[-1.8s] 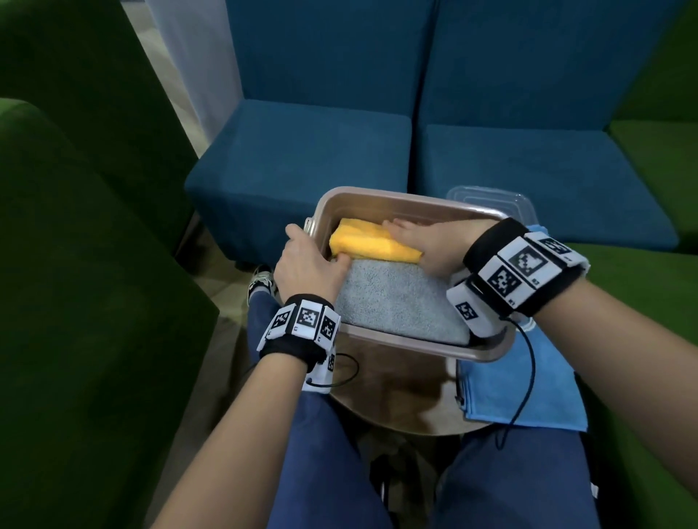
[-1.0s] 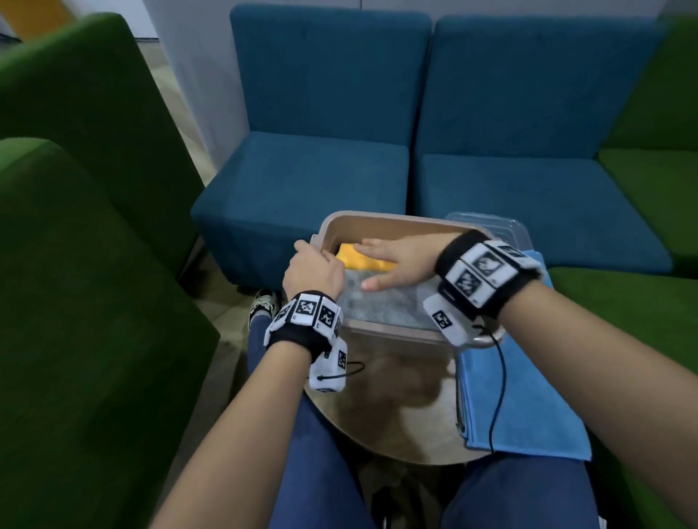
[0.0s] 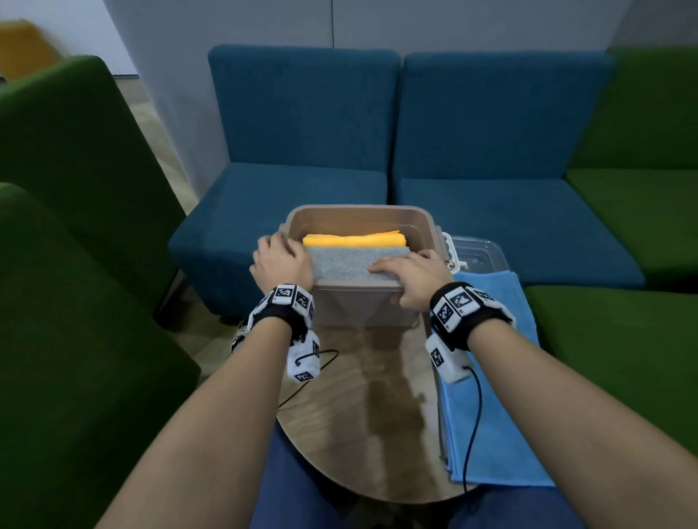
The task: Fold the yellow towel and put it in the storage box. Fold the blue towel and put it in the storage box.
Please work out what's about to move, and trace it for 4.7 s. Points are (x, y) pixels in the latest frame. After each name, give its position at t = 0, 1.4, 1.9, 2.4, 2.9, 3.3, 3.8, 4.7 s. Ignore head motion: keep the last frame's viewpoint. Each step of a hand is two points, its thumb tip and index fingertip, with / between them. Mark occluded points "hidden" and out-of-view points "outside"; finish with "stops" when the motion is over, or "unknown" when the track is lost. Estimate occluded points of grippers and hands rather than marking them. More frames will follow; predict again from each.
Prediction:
blue towel: (493, 382) (496, 361) (390, 359) (374, 368) (366, 389) (353, 386) (370, 351) (378, 339)
left hand: (290, 240)/(283, 235) (458, 412)/(459, 405) (292, 304)/(307, 298) (281, 323)/(282, 328) (270, 343)/(264, 344) (273, 357)/(260, 354) (251, 305)/(249, 307) (242, 291)/(237, 298)
right hand: (392, 297)/(368, 264) (466, 378)/(437, 352) (479, 320)/(480, 307) (475, 363)/(462, 366) (439, 341)/(451, 348) (428, 338)/(435, 339) (486, 319)/(492, 320) (505, 296)/(523, 294)

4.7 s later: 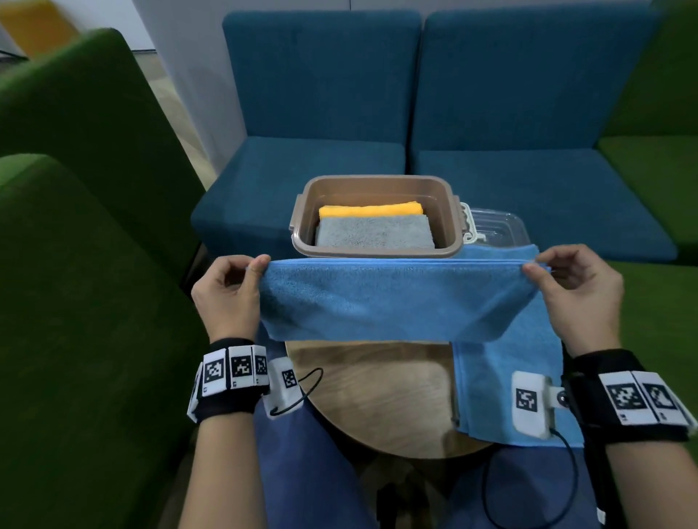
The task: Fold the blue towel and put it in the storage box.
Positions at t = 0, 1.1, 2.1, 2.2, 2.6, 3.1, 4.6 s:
blue towel: (393, 300) (396, 339) (391, 342) (392, 343) (394, 340) (392, 343) (439, 349)
left hand: (262, 257)/(258, 263) (298, 280)/(295, 280) (291, 358)/(276, 346) (291, 346)/(279, 330) (408, 358)/(404, 317) (391, 408)/(379, 326) (336, 345)/(323, 311)
right hand: (523, 264)/(541, 261) (497, 291)/(495, 286) (422, 353)/(443, 317) (420, 353)/(443, 319) (398, 366)/(397, 324) (475, 348)/(500, 312) (513, 325)/(518, 327)

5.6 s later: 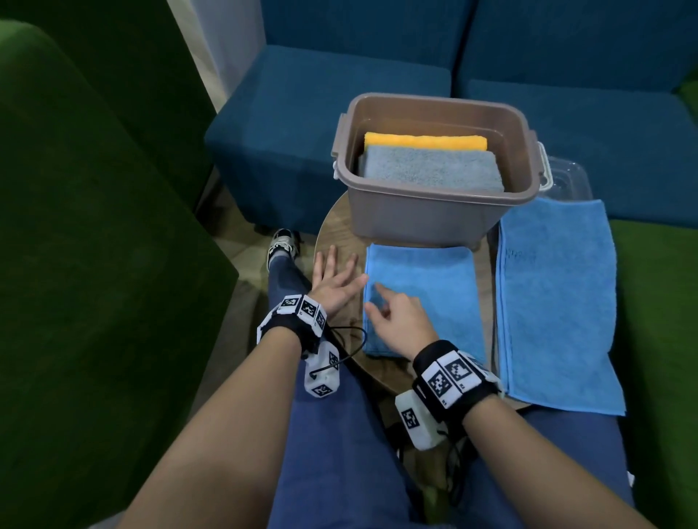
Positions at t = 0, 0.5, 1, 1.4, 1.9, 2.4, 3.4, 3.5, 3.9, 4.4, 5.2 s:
blue towel: (423, 300) (422, 302) (421, 301) (422, 303) (425, 309) (383, 303) (393, 292) (392, 292) (401, 293) (395, 295) (392, 296)
left hand: (366, 280)/(354, 255) (372, 300)/(356, 254) (423, 314)/(416, 265) (398, 362)/(407, 269) (398, 338)/(420, 323) (348, 365)/(359, 332) (344, 262)/(336, 276) (341, 263)/(335, 277) (344, 264)/(338, 276) (339, 266)/(329, 271) (361, 267)/(343, 256)
right hand: (367, 302)/(374, 284) (420, 306)/(433, 272) (411, 313)/(427, 260) (423, 321)/(462, 261) (464, 315)/(472, 307) (448, 341)/(411, 308) (437, 272)/(444, 275) (437, 270)/(445, 273) (363, 287)/(355, 253) (412, 291)/(415, 260) (407, 295)/(421, 266)

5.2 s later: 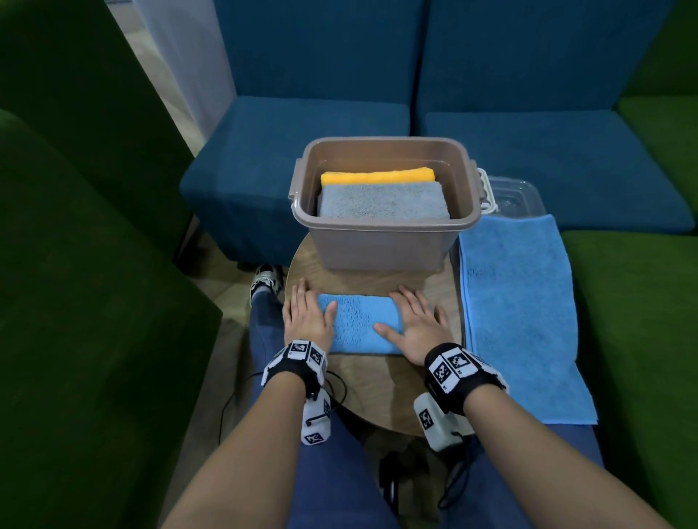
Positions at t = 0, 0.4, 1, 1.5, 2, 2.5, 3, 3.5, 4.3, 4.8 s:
brown plastic storage box: (386, 206) (386, 206) (386, 206) (386, 206) (389, 201) (389, 239) (384, 248) stops
blue towel: (363, 324) (360, 323) (394, 158) (382, 156) (384, 163) (389, 205) (384, 201) (380, 200) (383, 200) (386, 203)
folded gray towel: (383, 202) (383, 202) (383, 202) (383, 202) (383, 202) (383, 202) (383, 202) (383, 202) (387, 253) (388, 254)
left hand: (331, 299)/(314, 288) (329, 302)/(314, 294) (316, 127)/(291, 129) (337, 165)/(336, 164) (336, 200)/(341, 159) (336, 251)/(340, 190) (358, 239)/(357, 212) (364, 246)/(349, 241) (373, 243)/(353, 198) (392, 235)/(360, 188)
right hand: (376, 322)/(389, 292) (387, 326)/(394, 308) (451, 162)/(457, 144) (417, 170)/(413, 151) (431, 189)/(422, 161) (449, 241)/(426, 204) (443, 226)/(427, 214) (418, 232)/(424, 217) (407, 235)/(405, 217) (399, 236)/(417, 194)

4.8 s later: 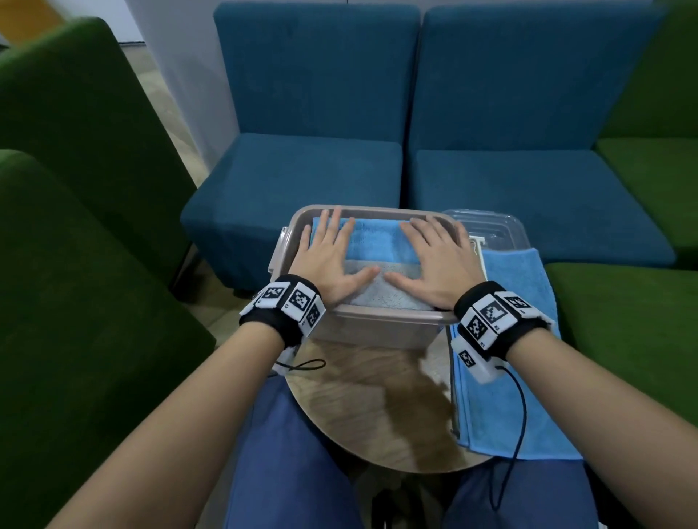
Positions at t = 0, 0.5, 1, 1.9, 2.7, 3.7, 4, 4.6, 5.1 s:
brown plastic storage box: (371, 281) (372, 280) (375, 269) (375, 237) stops
blue towel: (371, 240) (367, 248) (372, 209) stops
blue towel: (515, 365) (515, 365) (515, 365) (515, 365) (509, 343) (512, 345) (514, 348) (511, 352) (411, 314)
folded gray towel: (376, 286) (372, 285) (371, 234) stops
left hand: (379, 268)/(350, 222) (365, 271)/(334, 237) (330, 247)/(309, 224) (331, 220)/(319, 211) (483, 411)/(467, 397) (475, 409)/(463, 407) (484, 410)/(469, 395) (478, 362)/(470, 364) (287, 288)/(295, 279)
right hand: (386, 270)/(404, 229) (383, 283)/(406, 243) (379, 272)/(387, 249) (426, 232)/(425, 216) (462, 345)/(466, 343) (479, 340)/(447, 337) (479, 332)/(470, 331) (490, 318)/(489, 315) (515, 284)/(510, 283)

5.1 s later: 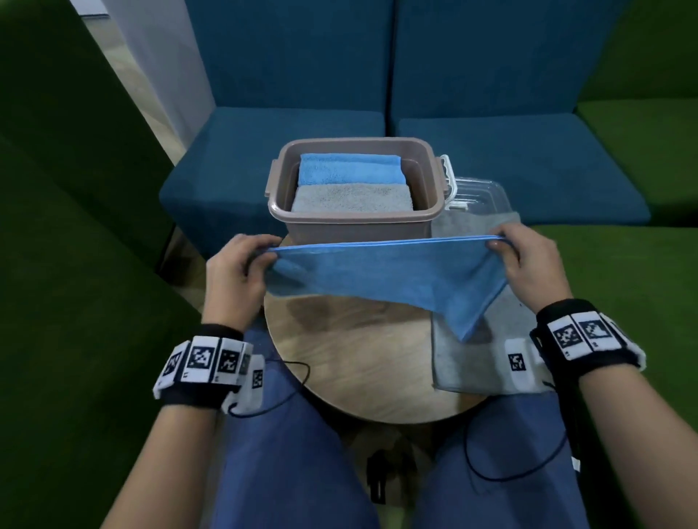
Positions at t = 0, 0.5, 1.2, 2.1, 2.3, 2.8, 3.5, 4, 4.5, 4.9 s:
blue towel: (393, 273) (360, 271) (362, 314) (385, 313) (390, 313) (384, 313) (330, 309) (332, 309) (335, 314) (335, 316)
left hand: (268, 253)/(276, 244) (233, 231)/(226, 230) (275, 255)/(266, 234) (373, 355)/(353, 296) (373, 364)/(346, 291) (343, 359)/(313, 287) (288, 318)/(262, 289) (285, 306)/(274, 289) (287, 323)/(279, 289) (300, 333)/(267, 314)
right hand: (493, 240)/(489, 240) (479, 222)/(491, 228) (466, 264)/(465, 245) (449, 311)/(463, 273) (365, 336)/(367, 298) (452, 333)/(479, 292) (313, 317)/(315, 303) (279, 330)/(293, 312) (361, 327)/(370, 288) (362, 322)/(373, 303)

